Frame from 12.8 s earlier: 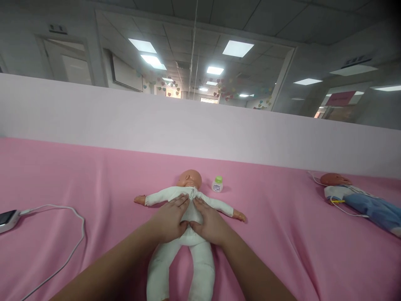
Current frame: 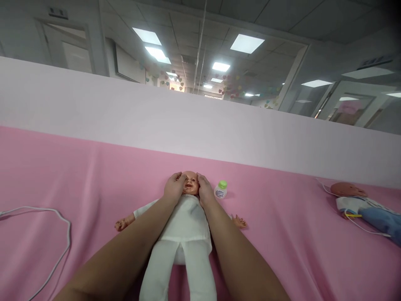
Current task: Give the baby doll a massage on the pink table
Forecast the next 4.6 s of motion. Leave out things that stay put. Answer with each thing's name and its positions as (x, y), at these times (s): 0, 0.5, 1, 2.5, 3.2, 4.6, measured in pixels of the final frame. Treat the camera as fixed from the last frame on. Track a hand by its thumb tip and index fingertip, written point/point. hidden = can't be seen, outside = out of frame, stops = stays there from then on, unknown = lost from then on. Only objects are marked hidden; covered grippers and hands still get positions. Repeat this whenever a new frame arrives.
right hand: (198, 174)/(196, 174) (195, 175)/(196, 175) (192, 179)/(195, 174) (191, 178)/(196, 176) (194, 180)/(196, 174) (191, 179)/(196, 175)

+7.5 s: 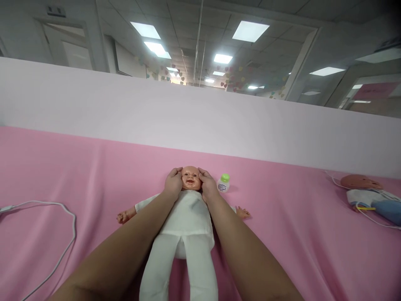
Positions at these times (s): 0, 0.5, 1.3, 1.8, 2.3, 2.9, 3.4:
left hand: (183, 173)/(183, 170) (181, 173)/(183, 171) (189, 185)/(182, 170) (184, 182)/(180, 171) (188, 184)/(179, 171) (183, 182)/(178, 172) (190, 186)/(179, 172)
right hand: (198, 173)/(198, 169) (197, 175)/(198, 169) (189, 189)/(199, 171) (196, 184)/(197, 171) (192, 185)/(199, 172) (196, 185)/(197, 173) (190, 189)/(198, 175)

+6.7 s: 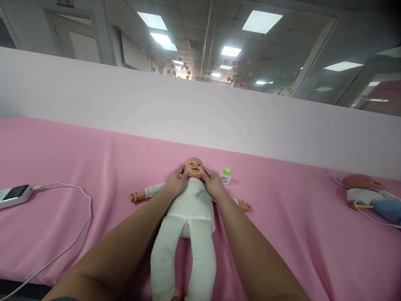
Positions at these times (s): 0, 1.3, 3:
left hand: (187, 171)/(186, 165) (185, 170)/(184, 166) (223, 163)/(221, 172)
right hand: (202, 171)/(202, 166) (202, 170)/(200, 168) (227, 175)/(225, 163)

